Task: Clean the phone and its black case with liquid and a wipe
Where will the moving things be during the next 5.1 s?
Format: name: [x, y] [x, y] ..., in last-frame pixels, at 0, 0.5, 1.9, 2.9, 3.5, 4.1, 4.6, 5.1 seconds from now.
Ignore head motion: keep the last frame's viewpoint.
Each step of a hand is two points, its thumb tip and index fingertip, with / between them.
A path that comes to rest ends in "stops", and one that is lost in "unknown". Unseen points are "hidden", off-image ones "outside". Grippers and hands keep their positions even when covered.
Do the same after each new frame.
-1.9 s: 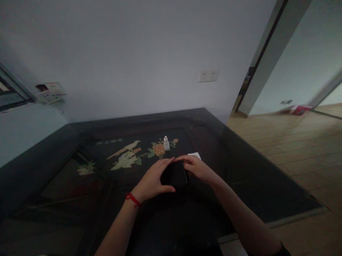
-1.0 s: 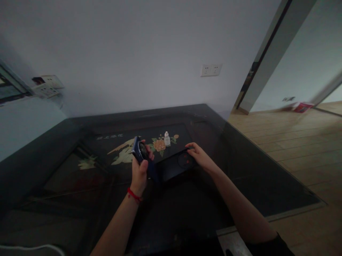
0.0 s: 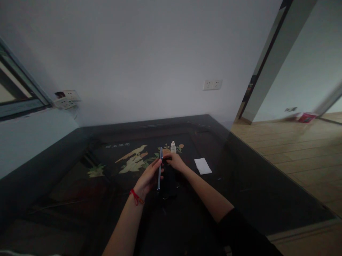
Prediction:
black phone case: [169, 181] [184, 179] [181, 178] stops
white dropper cap: [173, 143] [173, 143] [173, 143] [181, 142] [193, 135] [204, 154] [204, 154] [182, 134]
left hand: [162, 159]/[162, 160] [163, 170]/[152, 155] [175, 152]/[172, 150] [180, 153]/[178, 149] [178, 152]/[176, 149] [174, 152]/[172, 147] stops
right hand: [168, 162]/[162, 159] [181, 161]/[175, 160] [173, 147]/[172, 145] [180, 142]/[181, 141] [196, 135]/[196, 134] [205, 152]/[205, 153] [204, 154]/[204, 154] [185, 133]/[183, 132]

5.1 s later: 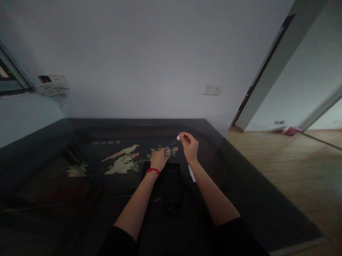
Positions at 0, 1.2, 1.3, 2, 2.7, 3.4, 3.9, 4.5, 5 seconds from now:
black phone case: [173, 185] [173, 185] [173, 185] [173, 185] [167, 178] [176, 186] [175, 184] [161, 169] [167, 175]
small clear bottle: [167, 152] [167, 152] [167, 152] [175, 154] stops
white dropper cap: [178, 137] [168, 146] stops
white wipe: [192, 174] [192, 174] [192, 174] [200, 174] [193, 162] [183, 162] [177, 173] [169, 188] [175, 167]
left hand: [168, 156]/[166, 151] [167, 156]/[165, 151] [167, 156]/[165, 150] [163, 171]/[158, 173] [162, 170]/[162, 168] [175, 175]/[169, 163] [169, 170]/[178, 171] [154, 160]/[166, 160] [162, 166]/[158, 158]
right hand: [181, 136]/[180, 135] [166, 147]/[166, 146] [165, 146]/[166, 145] [194, 169]/[199, 167] [190, 162]/[188, 158] [183, 165]/[175, 161] [176, 173]/[169, 172] [169, 190]/[161, 192] [174, 170]/[170, 168]

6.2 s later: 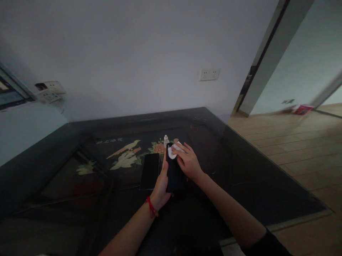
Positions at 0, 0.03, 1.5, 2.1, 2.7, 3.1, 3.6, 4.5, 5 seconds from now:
black phone case: [175, 169] [175, 169] [170, 165] [171, 165] [171, 164] [175, 168] [170, 165] [160, 158] [158, 157]
white wipe: [173, 151] [173, 152] [171, 158] [169, 157] [177, 150] [175, 150] [167, 159] [165, 170] [169, 156]
left hand: [168, 161]/[167, 154] [167, 161]/[167, 153] [163, 158]/[163, 151] [164, 158]/[170, 155] [166, 158]/[162, 148] [168, 159]/[175, 158] [162, 158]/[171, 156] [154, 154]/[155, 147] unknown
right hand: [179, 156]/[170, 154] [178, 157]/[170, 155] [177, 161]/[168, 159] [176, 160]/[168, 159] [180, 155]/[174, 155] [179, 154]/[172, 154] [173, 164]/[163, 162] [172, 171]/[162, 173] [176, 160]/[168, 159]

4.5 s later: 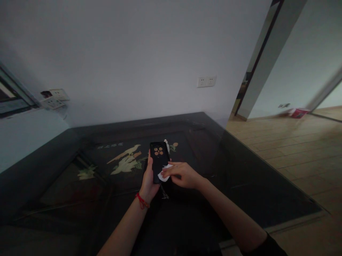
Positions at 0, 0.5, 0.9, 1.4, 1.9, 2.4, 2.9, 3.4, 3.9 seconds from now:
black phone case: [159, 162] [158, 161] [156, 161] [154, 160] [155, 160] [155, 161] [169, 174] [166, 179] [158, 167]
white wipe: [165, 174] [169, 160] [172, 164] [165, 171] [159, 179] [167, 172] [182, 152] [171, 164] [160, 179]
right hand: [172, 175]/[161, 177] [175, 164]/[167, 163] [177, 161]/[170, 163] [169, 176]/[159, 176] [164, 184]/[153, 185] [169, 175]/[163, 176] [186, 153]/[180, 147] [178, 165]/[167, 163] [168, 185]/[155, 186]

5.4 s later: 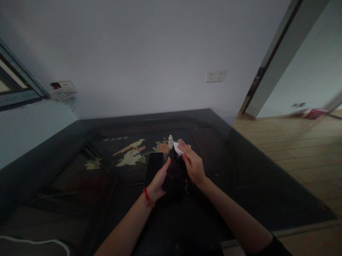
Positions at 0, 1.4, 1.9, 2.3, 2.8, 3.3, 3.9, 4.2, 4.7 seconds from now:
black phone case: [175, 171] [169, 163] [173, 168] [166, 160] [158, 157] [179, 169] [184, 172] stops
white wipe: [178, 149] [180, 148] [177, 150] [163, 170] [182, 161] [196, 148] [187, 155] [186, 158] [180, 161]
left hand: [171, 159]/[183, 161] [160, 154]/[175, 152] [166, 156]/[179, 156] [159, 153]/[174, 152] [150, 150]/[162, 146] [187, 163]/[174, 148] [174, 158]/[169, 149] [152, 161]/[146, 161] [158, 166]/[151, 163]
right hand: [184, 154]/[177, 145] [186, 153]/[177, 145] [183, 156]/[174, 148] [169, 174]/[158, 171] [182, 155]/[178, 157] [199, 144]/[197, 143] [188, 156]/[188, 146] [189, 157]/[184, 155] [184, 160]/[180, 151]

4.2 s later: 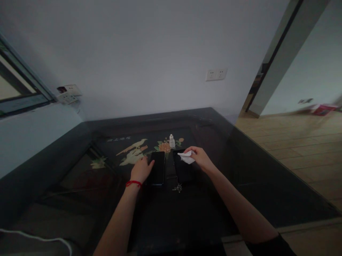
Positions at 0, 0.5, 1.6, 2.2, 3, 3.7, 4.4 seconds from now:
dark smartphone: [157, 168] [153, 166] [165, 171] [156, 160] [160, 173] [155, 160] [161, 165]
white wipe: [186, 156] [180, 159] [168, 156] [168, 160] [166, 157] [152, 181] [175, 147]
left hand: [153, 160]/[148, 160] [159, 164]/[153, 161] [161, 155]/[173, 155] [151, 152]/[159, 148] [156, 154]/[171, 154] [150, 153]/[164, 149] [162, 156]/[171, 154]
right hand: [189, 156]/[185, 153] [185, 159]/[180, 150] [166, 174]/[166, 152] [168, 175]/[164, 156] [166, 180]/[162, 156] [157, 204]/[147, 181] [178, 149]/[175, 146]

